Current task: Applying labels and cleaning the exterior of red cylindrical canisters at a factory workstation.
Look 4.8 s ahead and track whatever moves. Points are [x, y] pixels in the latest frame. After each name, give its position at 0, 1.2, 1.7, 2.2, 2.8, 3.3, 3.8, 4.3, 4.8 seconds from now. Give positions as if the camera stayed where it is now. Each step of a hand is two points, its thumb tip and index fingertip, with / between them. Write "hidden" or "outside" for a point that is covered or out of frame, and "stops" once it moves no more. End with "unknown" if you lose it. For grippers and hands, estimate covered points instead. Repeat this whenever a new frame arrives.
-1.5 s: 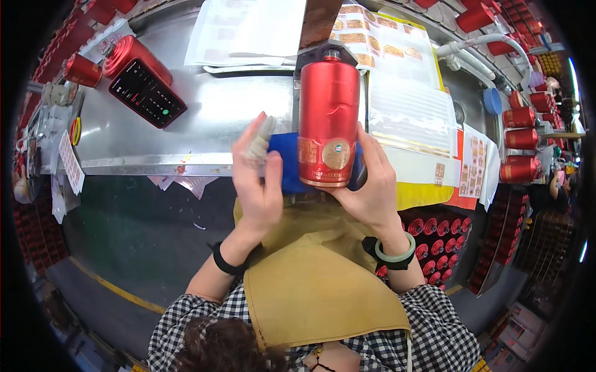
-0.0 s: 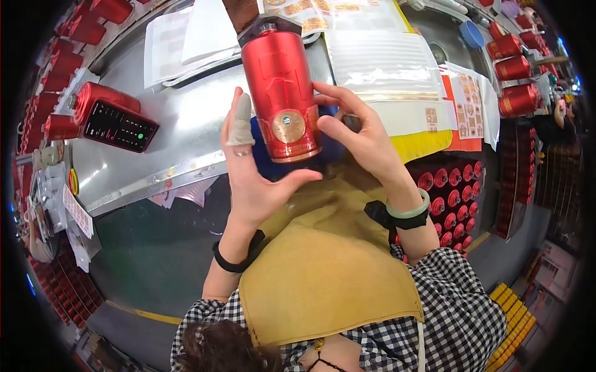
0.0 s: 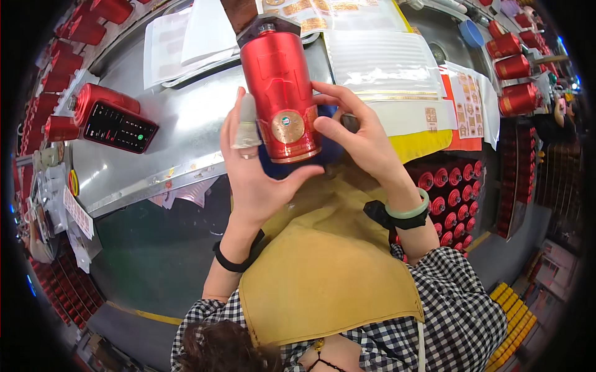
dark flat scraper: [347, 122] [334, 119] [333, 120] [335, 119] [336, 124] [340, 124] [344, 124] [346, 125] [316, 105]
left hand: [313, 161]/[245, 94] [287, 119]/[255, 87] [281, 125]/[260, 94] [281, 122]/[258, 90] [294, 153]/[243, 92] [265, 136]/[244, 94] [276, 140]/[250, 95] [253, 128]/[252, 92] [311, 167]/[248, 96]
right hand: [314, 126]/[314, 86] [298, 122]/[304, 97] [296, 128]/[305, 99] [301, 124]/[311, 96] [338, 113]/[334, 100] [329, 117]/[323, 105] [307, 139]/[319, 115] [313, 132]/[315, 111] [339, 99]/[328, 81]

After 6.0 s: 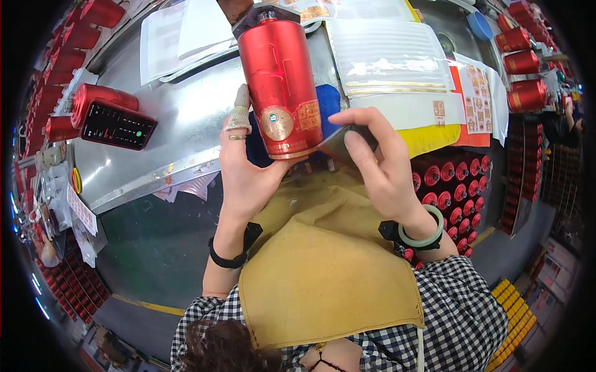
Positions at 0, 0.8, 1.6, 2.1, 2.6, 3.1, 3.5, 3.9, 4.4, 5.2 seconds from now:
dark flat scraper: [343, 142] [343, 139] [332, 157] [345, 150] [357, 121] [345, 122] [336, 139] [335, 134] [345, 119] [349, 117]
left hand: [295, 150]/[243, 90] [285, 134]/[248, 85] [302, 139]/[247, 81] [310, 150]/[251, 92] [283, 150]/[284, 142] [308, 159]/[242, 89] [230, 122]/[243, 85] [231, 121]/[241, 90] [257, 118]/[245, 83] [275, 124]/[250, 84]
right hand: [338, 140]/[336, 120] [304, 148]/[319, 133] [333, 148]/[334, 130] [348, 138]/[350, 122] [365, 112]/[360, 95] [352, 113]/[349, 102] [341, 123]/[338, 112] [337, 116]/[332, 106] [319, 116]/[332, 103] [326, 113]/[342, 102]

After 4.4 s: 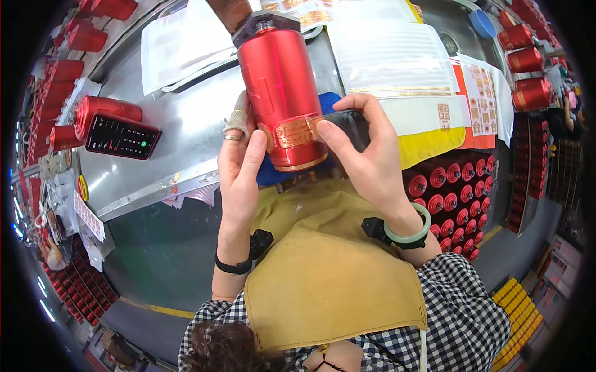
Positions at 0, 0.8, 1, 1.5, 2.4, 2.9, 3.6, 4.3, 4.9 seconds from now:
dark flat scraper: [346, 128] [351, 126] [349, 125] [349, 125] [348, 125] [344, 125] [347, 123] [349, 114] [320, 131]
left hand: [258, 130]/[246, 94] [276, 135]/[250, 94] unknown
right hand: [320, 126]/[333, 112] [327, 122]/[343, 110] [326, 121]/[342, 108] [325, 121]/[341, 108] [324, 121]/[340, 109] [318, 123]/[335, 110] [338, 118]/[344, 102] [351, 100]/[361, 87] [316, 124]/[325, 108]

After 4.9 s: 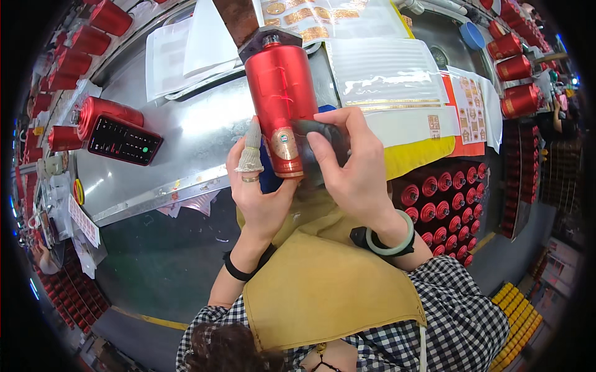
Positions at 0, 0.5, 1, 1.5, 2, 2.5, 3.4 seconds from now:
dark flat scraper: [321, 141] [350, 123] [339, 140] [327, 157] [330, 156] [324, 160] hidden
left hand: [289, 166]/[255, 125] [297, 161]/[252, 114] [285, 167]/[249, 113] [270, 146]/[255, 103] [284, 154]/[252, 109] [274, 149]/[252, 118] [269, 152]/[253, 112]
right hand: [318, 135]/[326, 120] [350, 112]/[356, 102] [309, 174]/[331, 100] [300, 171]/[318, 101] [302, 169]/[319, 100] [303, 172]/[318, 101] [299, 187]/[316, 95]

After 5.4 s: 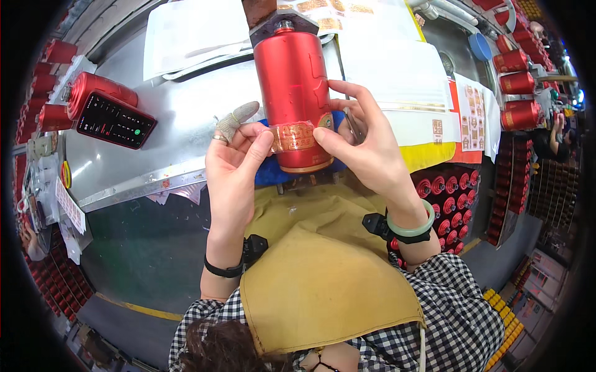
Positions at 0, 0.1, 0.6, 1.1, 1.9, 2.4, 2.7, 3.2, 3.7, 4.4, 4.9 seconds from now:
dark flat scraper: [354, 126] [355, 126] [349, 123] [345, 123] [338, 123] [303, 104] [296, 96] [371, 72] [375, 92] [317, 134] [304, 174]
left hand: [266, 135]/[255, 106] [266, 133]/[254, 105] [270, 135]/[258, 105] [271, 123]/[257, 89] [319, 170]/[259, 104] [311, 158]/[260, 106] [319, 157]/[256, 101] [311, 162]/[306, 119] [300, 161]/[292, 126] [291, 159]/[273, 130] [288, 158]/[272, 125]
right hand: [318, 132]/[330, 87] [316, 133]/[330, 89] [305, 127]/[328, 89] [319, 124]/[325, 89] [344, 126]/[334, 108] [332, 119]/[314, 97] [314, 100]/[309, 90] [370, 75]/[377, 52] [373, 95]/[382, 72] [329, 165]/[315, 163] [320, 183]/[307, 171]

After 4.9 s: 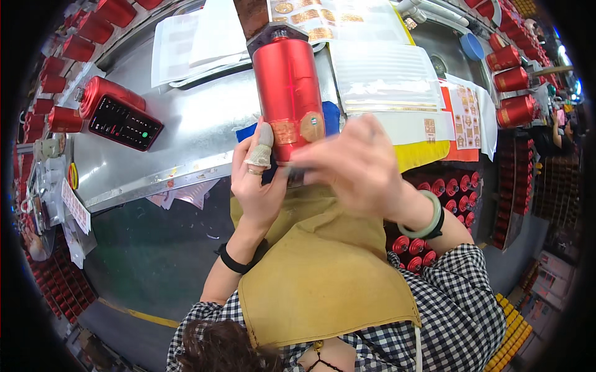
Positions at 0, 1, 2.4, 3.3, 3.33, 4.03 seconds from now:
dark flat scraper: [296, 167] [326, 63] [288, 129] [316, 83] [309, 89] [369, 107]
left hand: [285, 159]/[269, 126] [294, 159]/[298, 117] [301, 152]/[277, 118] [286, 159]/[255, 116] [287, 159]/[256, 116] [306, 166]/[315, 129]
right hand: [312, 176]/[298, 163] [331, 71]/[327, 54] [308, 149]/[299, 142] [328, 88]/[324, 78] [323, 107]/[318, 99] [372, 104]/[381, 93]

